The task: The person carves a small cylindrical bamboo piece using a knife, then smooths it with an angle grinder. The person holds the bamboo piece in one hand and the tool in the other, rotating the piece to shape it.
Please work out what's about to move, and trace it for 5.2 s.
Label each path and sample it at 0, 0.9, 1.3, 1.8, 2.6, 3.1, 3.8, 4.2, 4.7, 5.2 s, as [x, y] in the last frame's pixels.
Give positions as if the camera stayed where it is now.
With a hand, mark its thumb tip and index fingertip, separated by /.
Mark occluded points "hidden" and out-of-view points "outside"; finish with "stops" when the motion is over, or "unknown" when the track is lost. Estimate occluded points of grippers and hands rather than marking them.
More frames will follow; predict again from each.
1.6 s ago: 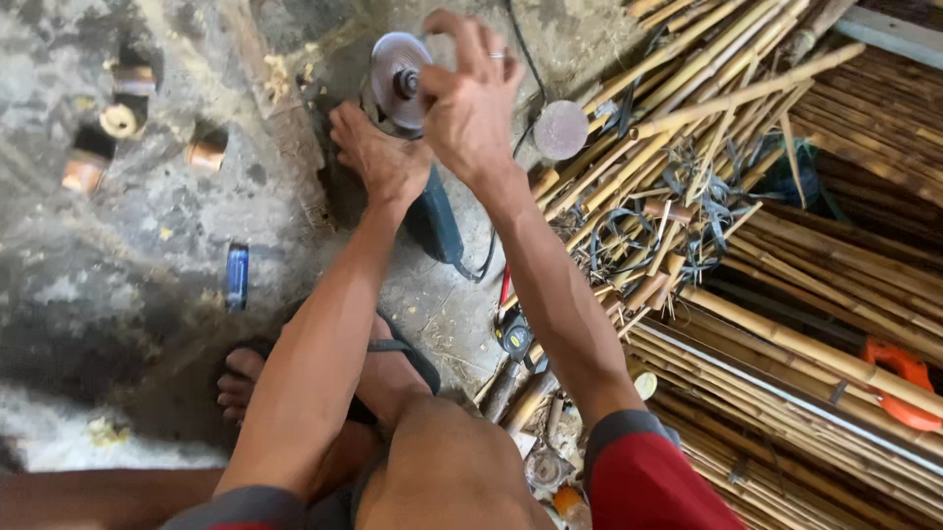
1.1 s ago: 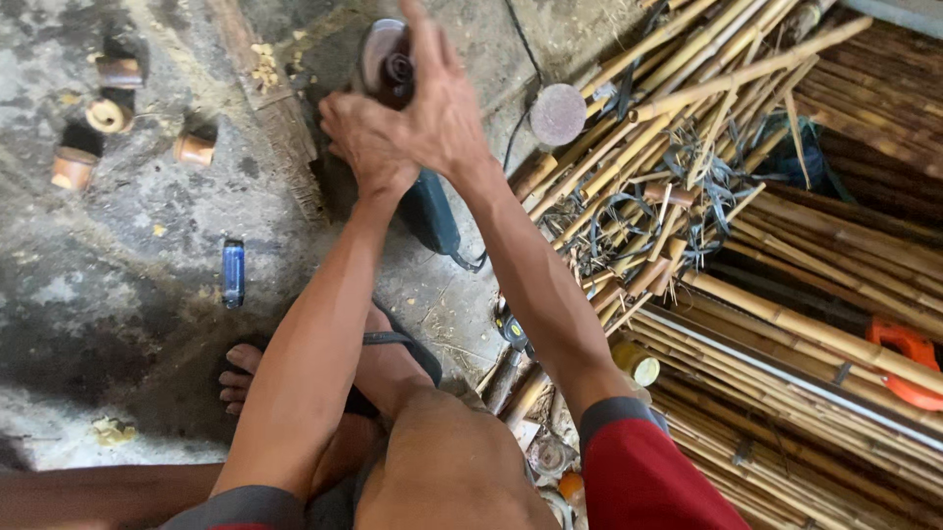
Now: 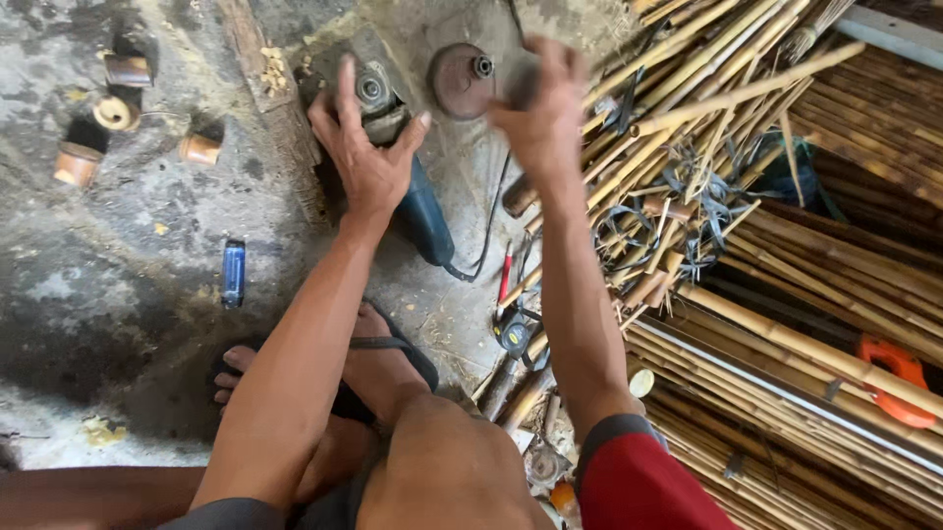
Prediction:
teal angle grinder: [407, 174] [402, 177] [403, 175] [402, 176] [412, 189] [419, 185] [396, 186] [393, 165] [455, 146] [480, 156]
round sanding pad: [523, 81] [366, 93] [370, 92] [361, 88] [354, 73] [396, 84] [362, 96] [362, 44] [414, 27] [449, 46]
weathered wooden slat: [274, 97] [274, 97] [274, 97] [274, 97] [274, 97] [274, 97] [274, 97] [274, 97] [324, 137] [480, 349]
left hand: [425, 118]/[348, 69] [377, 99]/[369, 93] [366, 87]/[359, 78] [384, 93]/[359, 76] [420, 107]/[337, 70] [424, 96]/[355, 66] [402, 140]/[368, 97] [155, 92]/[96, 40] [417, 214]/[356, 202] [458, 352]/[452, 351]
right hand: [498, 114]/[522, 42] [346, 89]/[421, 96] [357, 81]/[423, 96] [350, 80]/[396, 18] [354, 84]/[337, 53] [382, 63]/[417, 51] [431, 110]/[427, 105] [347, 189]/[370, 175] [428, 176]/[451, 130] [446, 194]/[444, 158]

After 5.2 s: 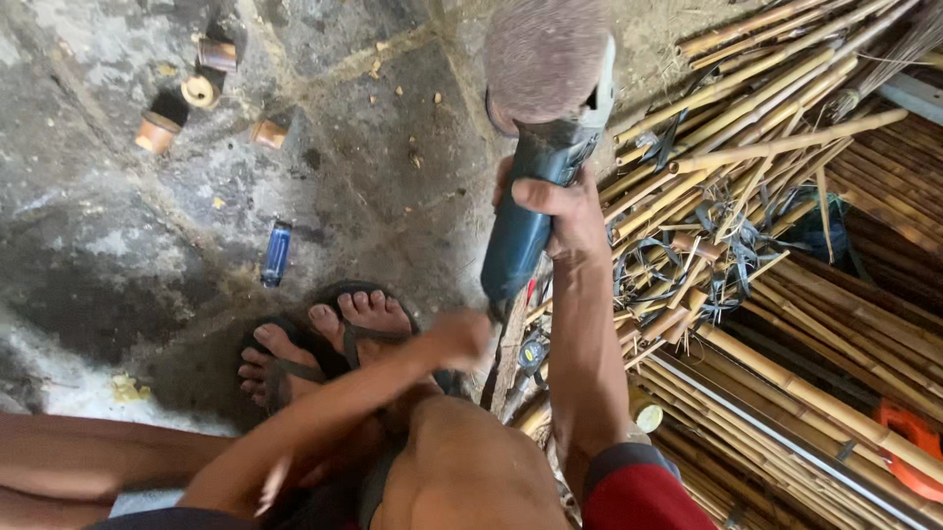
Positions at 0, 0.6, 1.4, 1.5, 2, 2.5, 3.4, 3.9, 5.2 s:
teal angle grinder: [545, 162] [540, 150] [508, 149] [510, 147] [513, 150] [516, 145] [517, 149] [517, 152] [508, 145]
round sanding pad: [545, 56] [504, 39] [432, 62] [436, 60] [442, 58] [449, 51] [453, 46] [457, 46] [444, 42]
weathered wooden slat: [508, 350] [552, 368] stops
short dark bamboo piece: [217, 54] [229, 53] [386, 51] [388, 54] [393, 56] [402, 62] [410, 55] [411, 56] [396, 50]
left hand: [480, 353]/[474, 351] [247, 72]/[225, 67] [388, 62]/[383, 31] [388, 67]/[383, 30] [393, 74]/[383, 40] [393, 83]/[386, 42] [394, 42]/[396, 54] [398, 42]/[401, 63] [386, 51]/[393, 46]
right hand: [509, 194]/[509, 161] [554, 148]/[565, 121] [469, 169]/[537, 114] [470, 168]/[537, 113] [474, 167]/[533, 141] [479, 162]/[541, 124] [478, 161]/[547, 129] [476, 161]/[548, 129] [474, 159]/[539, 123]

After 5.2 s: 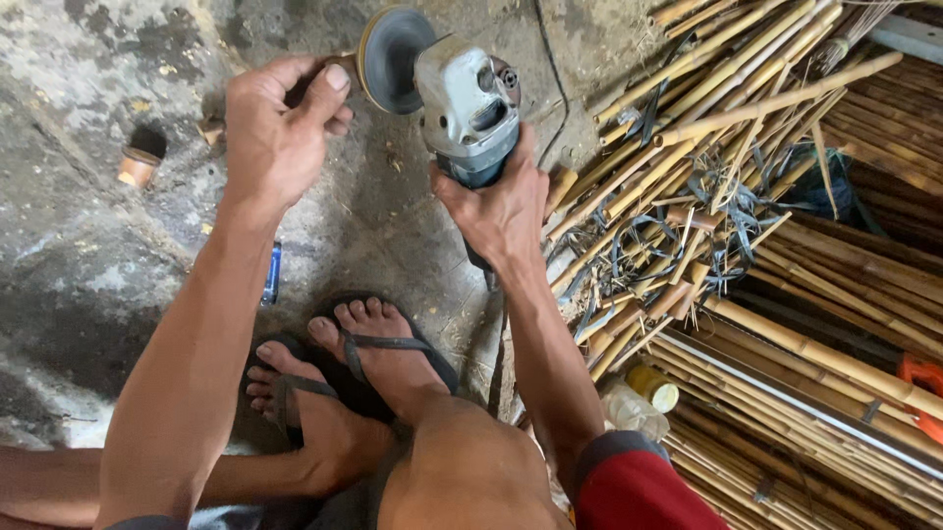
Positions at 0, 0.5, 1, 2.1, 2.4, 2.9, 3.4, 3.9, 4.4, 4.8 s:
teal angle grinder: [471, 150] [484, 153] [473, 159] [494, 168] [497, 165] [495, 167] [478, 166] [469, 159] [474, 157] [484, 156]
round sanding pad: [395, 59] [414, 61] [413, 63] [437, 78] [440, 74] [438, 77] [401, 72] [390, 59] [400, 57] [409, 51]
short dark bamboo piece: [342, 74] [342, 61] [347, 67] [83, 81] [67, 82] stops
short tan bamboo piece: hidden hidden hidden hidden hidden [225, 102] [332, 53] [332, 61] [339, 64] [338, 50]
left hand: [341, 74]/[349, 69] [320, 44]/[346, 64] [325, 39]/[352, 60] [94, 89]/[69, 78] [228, 139]/[212, 89] [235, 134]/[240, 132] [338, 74]/[316, 34] [340, 77]/[331, 63] [343, 82]/[327, 50] [327, 59]/[313, 20]
right hand: [438, 168]/[501, 125] [444, 172]/[510, 129] [437, 177]/[503, 155] [454, 183]/[517, 169] [455, 179]/[516, 169] [457, 183]/[521, 164] [445, 185]/[504, 139] [433, 180]/[501, 131] [438, 173]/[503, 145] [445, 172]/[513, 129]

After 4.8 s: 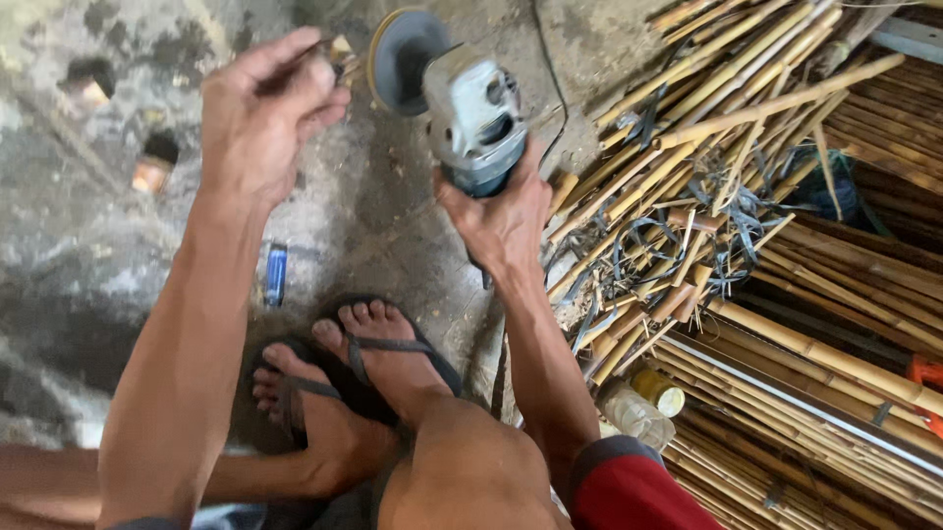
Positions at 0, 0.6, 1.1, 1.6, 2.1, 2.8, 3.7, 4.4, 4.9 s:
round sanding pad: [407, 60] [405, 55] [411, 50] [410, 55] [410, 54] [396, 49] [399, 58] [424, 76] [429, 79]
short tan bamboo piece: [339, 60] [341, 56] [338, 43] [338, 50] [343, 61] [343, 65] [346, 80] [8, 120] [53, 134]
left hand: [328, 69]/[315, 33] [336, 68]/[327, 39] [318, 29]/[338, 48] [311, 32]/[332, 68] [323, 66]/[324, 44] [351, 81]/[338, 42] [340, 92]/[346, 92] [37, 147]/[31, 118] [174, 175]/[148, 163]
right hand: [443, 175]/[509, 133] [440, 170]/[506, 136] [442, 169]/[503, 140] [439, 172]/[507, 130] [442, 172]/[504, 138] [433, 162]/[499, 109] [433, 170]/[495, 132] [449, 180]/[504, 150] [453, 180]/[511, 151]

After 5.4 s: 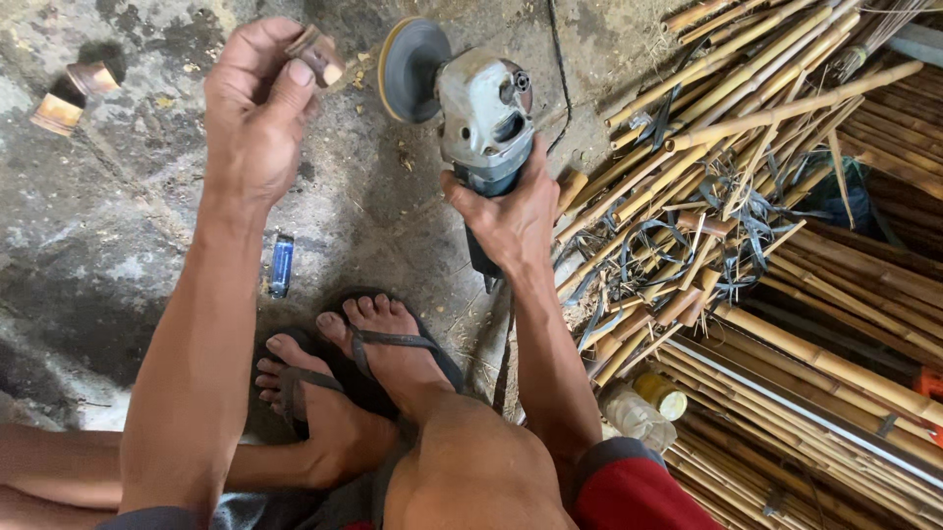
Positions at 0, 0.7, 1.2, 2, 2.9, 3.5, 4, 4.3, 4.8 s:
teal angle grinder: [488, 159] [480, 156] [476, 154] [475, 160] [473, 160] [480, 158] [475, 153] [466, 150] [463, 155]
round sanding pad: [413, 69] [400, 73] [395, 69] [405, 68] [403, 68] [412, 61] [406, 55] [392, 57] [392, 58]
short brown-rimmed bamboo piece: [315, 56] [338, 61] [341, 62] [345, 70] [344, 56] [333, 73] [337, 60] [337, 71] [343, 80]
left hand: [310, 66]/[300, 28] [314, 69]/[328, 41] [348, 88]/[332, 50] [351, 79]/[346, 67] [326, 46]/[343, 79] [325, 70]/[328, 65] [328, 63]/[334, 53] [346, 76]/[341, 60] [322, 59]/[348, 92]
right hand: [449, 179]/[506, 141] [447, 183]/[501, 134] [443, 179]/[499, 128] [445, 177]/[504, 141] [440, 180]/[497, 146] [442, 176]/[507, 140] [439, 170]/[502, 137] [433, 170]/[490, 129] [431, 172]/[489, 137]

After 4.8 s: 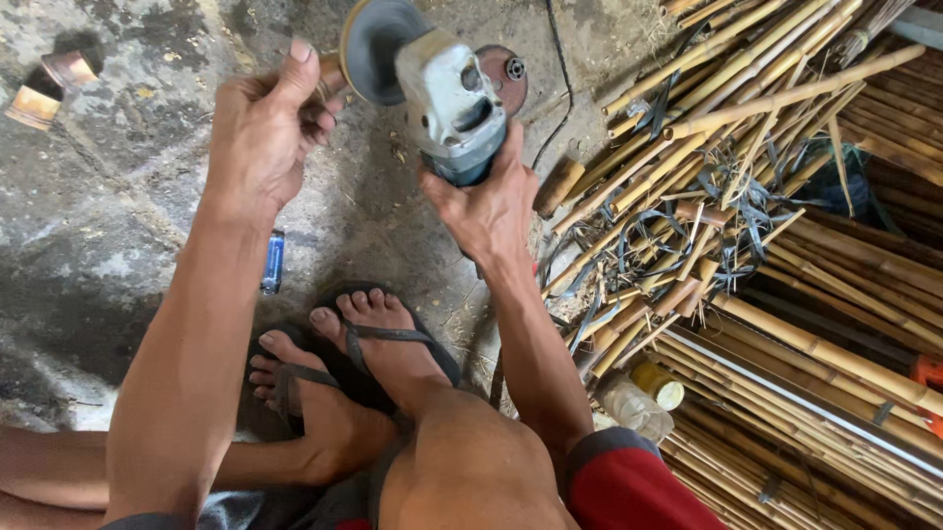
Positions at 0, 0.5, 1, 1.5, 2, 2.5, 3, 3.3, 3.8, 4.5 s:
teal angle grinder: [457, 149] [466, 149] [488, 149] [483, 153] [479, 153] [469, 153] [470, 148] stops
round sanding pad: [382, 49] [395, 61] [421, 57] [412, 61] [404, 60] [394, 60] [396, 49] [402, 46] [392, 48] [394, 46]
short brown-rimmed bamboo piece: [329, 72] [272, 71] [97, 112] stops
small orange-tan bamboo piece: hidden hidden [237, 156] [313, 75] [336, 48] [335, 46] [336, 52] [336, 58] [337, 65] [325, 53]
left hand: [309, 50]/[337, 84] [265, 73]/[272, 73] [197, 117]/[160, 114] [314, 76]/[303, 63] [336, 63]/[323, 28] [335, 54]/[326, 27] [332, 47]/[342, 60] [319, 50]/[338, 63] [325, 59]/[341, 74] [321, 60]/[324, 46]
right hand: [424, 167]/[484, 130] [431, 171]/[489, 140] [448, 166]/[503, 145] [443, 173]/[495, 140] [439, 174]/[499, 144] [437, 171]/[495, 136] [432, 168]/[497, 128] [435, 165]/[498, 138] [432, 168]/[490, 133] [431, 166]/[491, 132]

